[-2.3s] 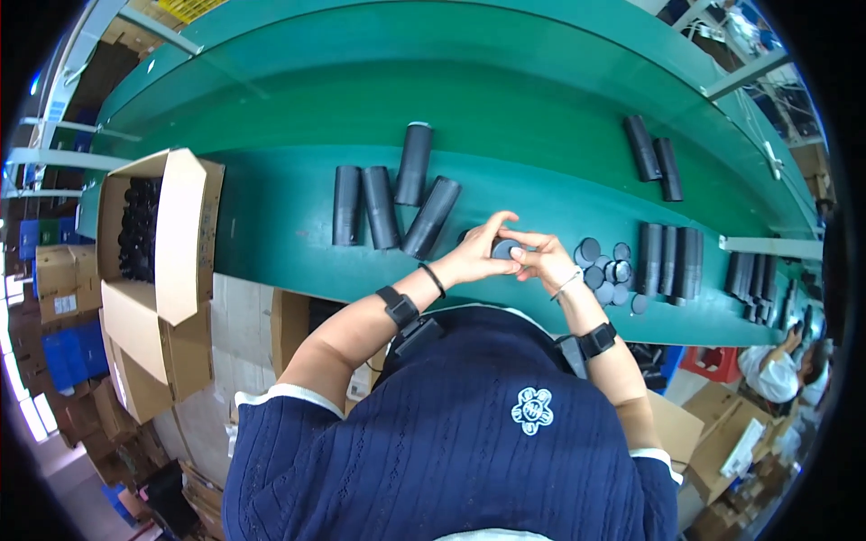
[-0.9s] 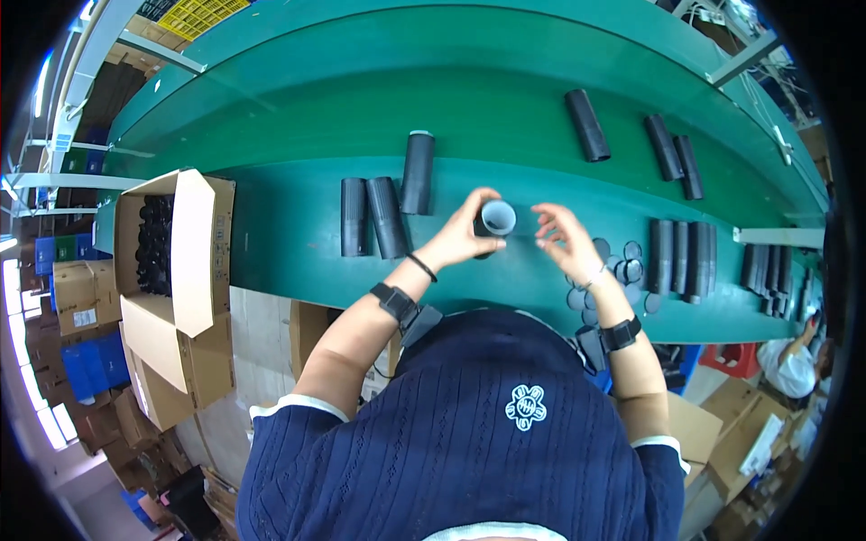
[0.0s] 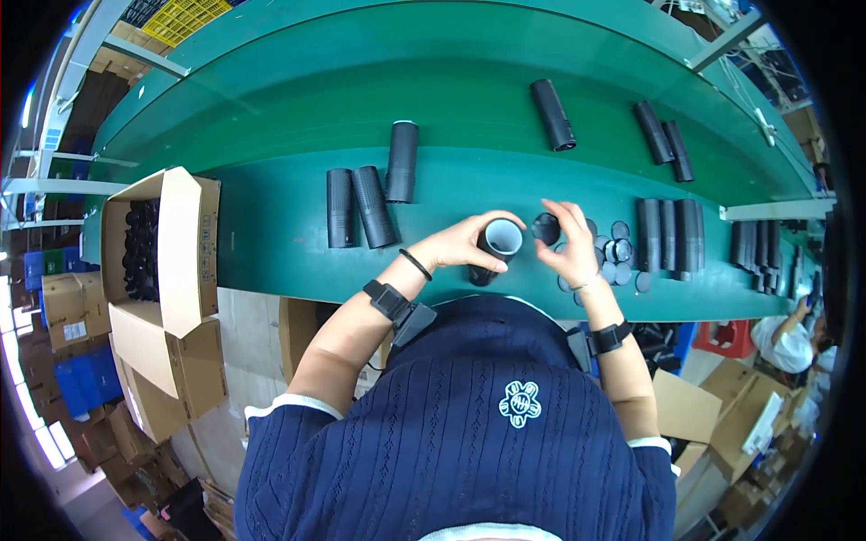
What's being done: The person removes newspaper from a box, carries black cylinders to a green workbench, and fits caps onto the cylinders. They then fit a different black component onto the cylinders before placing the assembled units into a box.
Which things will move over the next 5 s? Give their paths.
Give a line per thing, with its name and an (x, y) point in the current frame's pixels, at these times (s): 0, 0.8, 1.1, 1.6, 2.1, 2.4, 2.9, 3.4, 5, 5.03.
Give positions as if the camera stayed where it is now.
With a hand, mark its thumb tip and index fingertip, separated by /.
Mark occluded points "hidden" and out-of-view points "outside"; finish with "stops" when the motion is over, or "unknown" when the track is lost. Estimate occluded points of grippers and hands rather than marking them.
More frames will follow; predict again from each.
black cylinder: (494, 250) (496, 250) (492, 244) (481, 232) (469, 234) (468, 238) (461, 236) (457, 234) (555, 107) (555, 107)
black cylinder: (402, 162) (402, 162) (402, 162) (402, 162) (402, 162) (402, 162) (402, 162) (402, 162) (469, 206) (468, 208)
round black cap: (545, 229) (532, 229) (528, 211) (530, 215) (509, 233) (509, 237) (510, 235) (502, 240) hidden hidden
left hand: (507, 269)/(522, 229) (506, 278)/(524, 238) (509, 272)/(523, 230) (507, 257)/(508, 213) (510, 258)/(508, 215) (515, 265)/(509, 221) (518, 253)/(509, 223) (509, 255)/(501, 211) (475, 226)/(468, 198) (476, 228)/(466, 205)
right hand: (544, 242)/(549, 208) (539, 231)/(529, 202) (536, 214)/(538, 213) (534, 232)/(529, 196) (515, 255)/(512, 217) (515, 258)/(513, 221) (516, 258)/(509, 223) (507, 239)/(498, 219) (486, 223)/(481, 209) (486, 225)/(481, 212)

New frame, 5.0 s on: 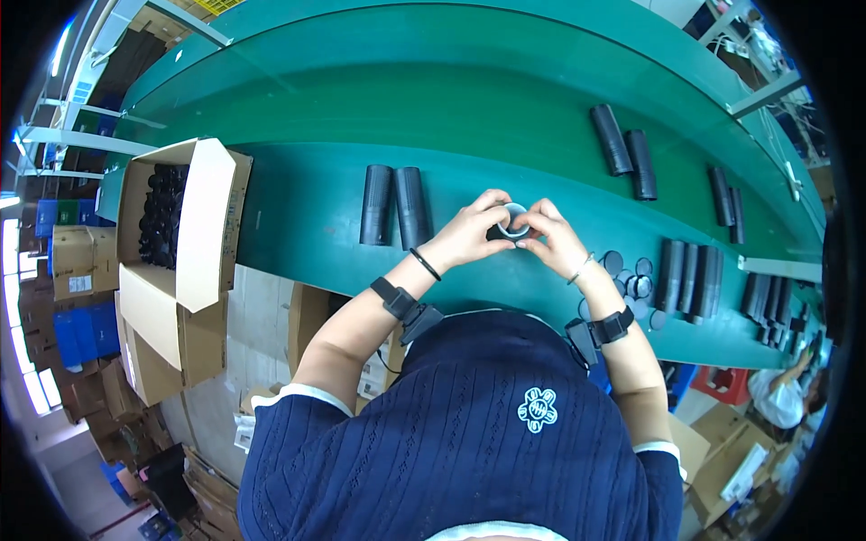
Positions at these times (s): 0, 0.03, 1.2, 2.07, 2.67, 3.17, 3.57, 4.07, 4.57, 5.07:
black cylinder: (506, 225) (505, 227) (504, 236) (522, 273) (514, 257) (504, 261) (501, 259) stops
round black cap: hidden hidden (592, 250) (558, 248) (552, 254) (533, 260) (534, 258) (532, 256) stops
left hand: (511, 246)/(508, 218) (511, 248)/(505, 225) (518, 253)/(516, 210) (531, 293)/(550, 254) (526, 279)/(531, 241) (533, 291)/(538, 239) (538, 281)/(536, 242) (537, 277)/(535, 242) stops
right hand: (521, 244)/(518, 230) (520, 246)/(518, 233) (610, 250)/(587, 229) (566, 266)/(568, 223) (555, 270)/(560, 228) (542, 281)/(538, 247) (539, 282)/(533, 246) (539, 279)/(534, 246) (539, 276)/(528, 243) (534, 277)/(526, 242)

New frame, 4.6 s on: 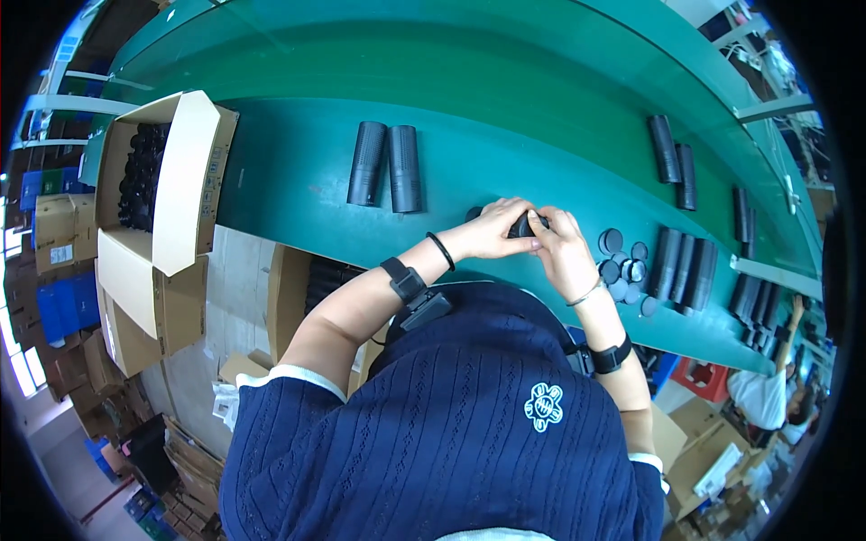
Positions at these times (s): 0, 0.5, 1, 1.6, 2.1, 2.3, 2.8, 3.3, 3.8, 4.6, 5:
black cylinder: (509, 222) (507, 221) (501, 220) (532, 169) (634, 118) (681, 143) stops
black cylinder: (403, 169) (403, 169) (403, 169) (403, 169) (458, 179) (509, 190) (501, 195) (496, 192) (498, 190) (497, 180) (515, 205)
round black cap: (536, 223) (534, 222) (518, 231) hidden hidden hidden hidden hidden hidden hidden hidden
round black cap: hidden hidden hidden hidden hidden hidden hidden hidden hidden (614, 238) (592, 214)
left hand: (537, 247)/(536, 214) (535, 245)/(534, 213) (527, 247)/(532, 200) (499, 152)/(482, 130) (468, 180)/(453, 128) (508, 210)/(516, 162) (500, 216)/(494, 201) (499, 212)/(493, 200) (501, 214)/(498, 198) (508, 192)/(495, 153) (519, 230)/(519, 183)
right hand: (540, 248)/(532, 213) (535, 249)/(530, 212) (524, 227)/(515, 209) (525, 219)/(538, 181) (602, 139)/(613, 116) (531, 213)/(526, 177) (519, 211)/(515, 197) (512, 209)/(508, 197) (511, 207)/(507, 199) (608, 247)/(620, 225) (622, 217)/(595, 183)

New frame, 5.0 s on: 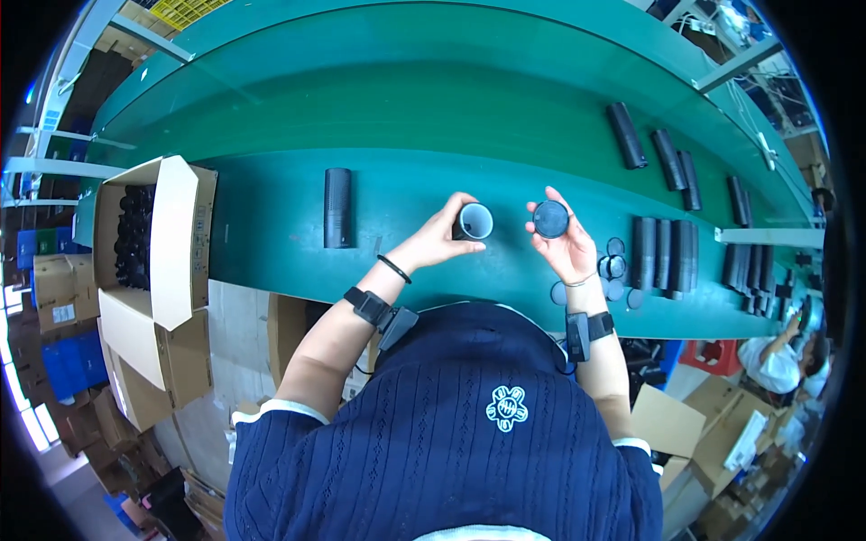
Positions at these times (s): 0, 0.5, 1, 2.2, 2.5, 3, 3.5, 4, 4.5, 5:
black cylinder: (470, 226) (475, 233) (463, 237) (489, 247) (490, 238) (588, 125) (621, 136) stops
black cylinder: (338, 208) (338, 208) (338, 208) (338, 208) (338, 208) (333, 203) (465, 212) (487, 228) (480, 221) (476, 226)
round black cap: (549, 219) (510, 230) (494, 232) (465, 241) hidden hidden hidden hidden hidden hidden
left hand: (482, 248)/(476, 203) (491, 256)/(489, 211) (501, 266)/(495, 214) (483, 256)/(481, 203) (464, 214)/(469, 195) (346, 180)/(312, 158) (475, 225)/(473, 180) (485, 248)/(484, 218) (483, 242)/(469, 227) (477, 239)/(479, 191)
right hand: (579, 217)/(548, 189) (509, 251)/(505, 208) (497, 254)/(496, 215) (470, 238)/(459, 223) (471, 251)/(475, 201) (564, 149)/(590, 135) (512, 206)/(507, 170) (503, 245)/(498, 224) (512, 232)/(514, 198) (564, 241)/(572, 221)

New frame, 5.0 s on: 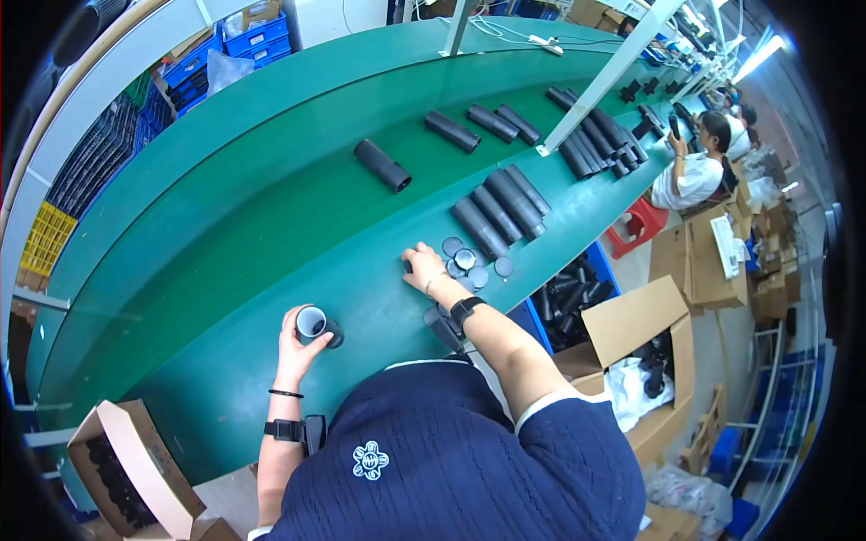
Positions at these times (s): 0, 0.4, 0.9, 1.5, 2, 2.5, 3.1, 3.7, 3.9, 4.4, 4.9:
black cylinder: (318, 327) (319, 337) (322, 335) (318, 336) (322, 330) (323, 336) (316, 337) (322, 343) (321, 346) (314, 339) (315, 325)
round black cap: (411, 265) (361, 281) (376, 276) (370, 287) (359, 303) (330, 328) (336, 323) (325, 342) (324, 345) (314, 339) hidden
left hand: (328, 335)/(304, 300) (333, 342)/(314, 312) (343, 343)/(323, 312) (336, 330)/(312, 304) (346, 338)/(322, 310) (359, 345)/(330, 306) (351, 333)/(332, 307) (345, 345)/(319, 309) (342, 346)/(314, 308) (331, 338)/(304, 302) (296, 322)/(297, 295)
right hand: (411, 277)/(405, 257) (370, 259)/(347, 265) (391, 258)/(363, 257) (379, 261)/(353, 273) (372, 290)/(345, 280) (351, 338)/(319, 315) (349, 336)/(322, 319) (330, 339)/(315, 328) (328, 342)/(312, 334) (311, 329)/(305, 328) (347, 348)/(324, 306)

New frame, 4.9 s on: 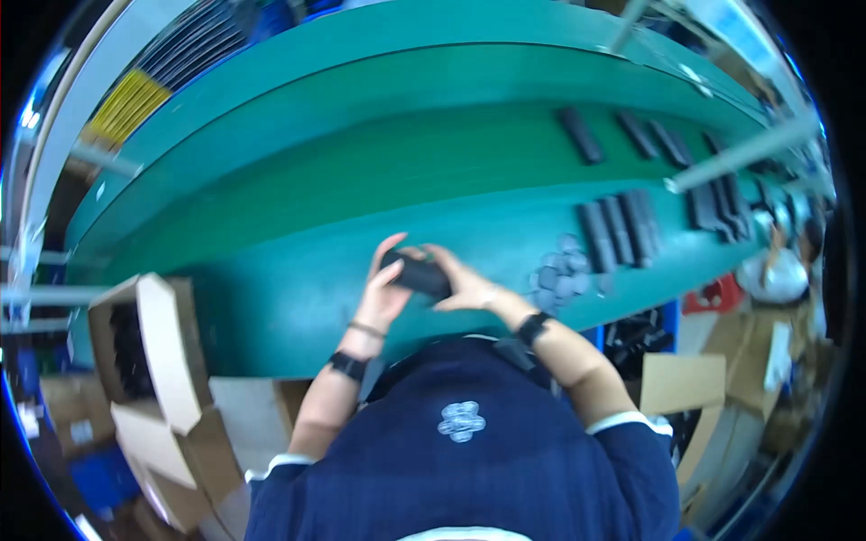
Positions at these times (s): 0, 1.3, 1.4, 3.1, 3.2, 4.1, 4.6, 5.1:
black cylinder: (417, 273) (504, 142) (504, 142) hidden hidden hidden hidden hidden
black cylinder: (597, 237) (593, 233) (594, 233) (425, 286) (425, 285) (437, 308) stops
left hand: (397, 264)/(404, 236) (391, 265)/(397, 265) (392, 264)/(398, 264) (433, 278)/(419, 256) (438, 283)/(421, 258) (450, 284)/(440, 267) stops
right hand: (433, 305)/(425, 255) (592, 250)/(613, 230) (591, 250)/(611, 231) (438, 262)/(429, 253) (439, 264)/(431, 254) (442, 300)/(436, 262) stops

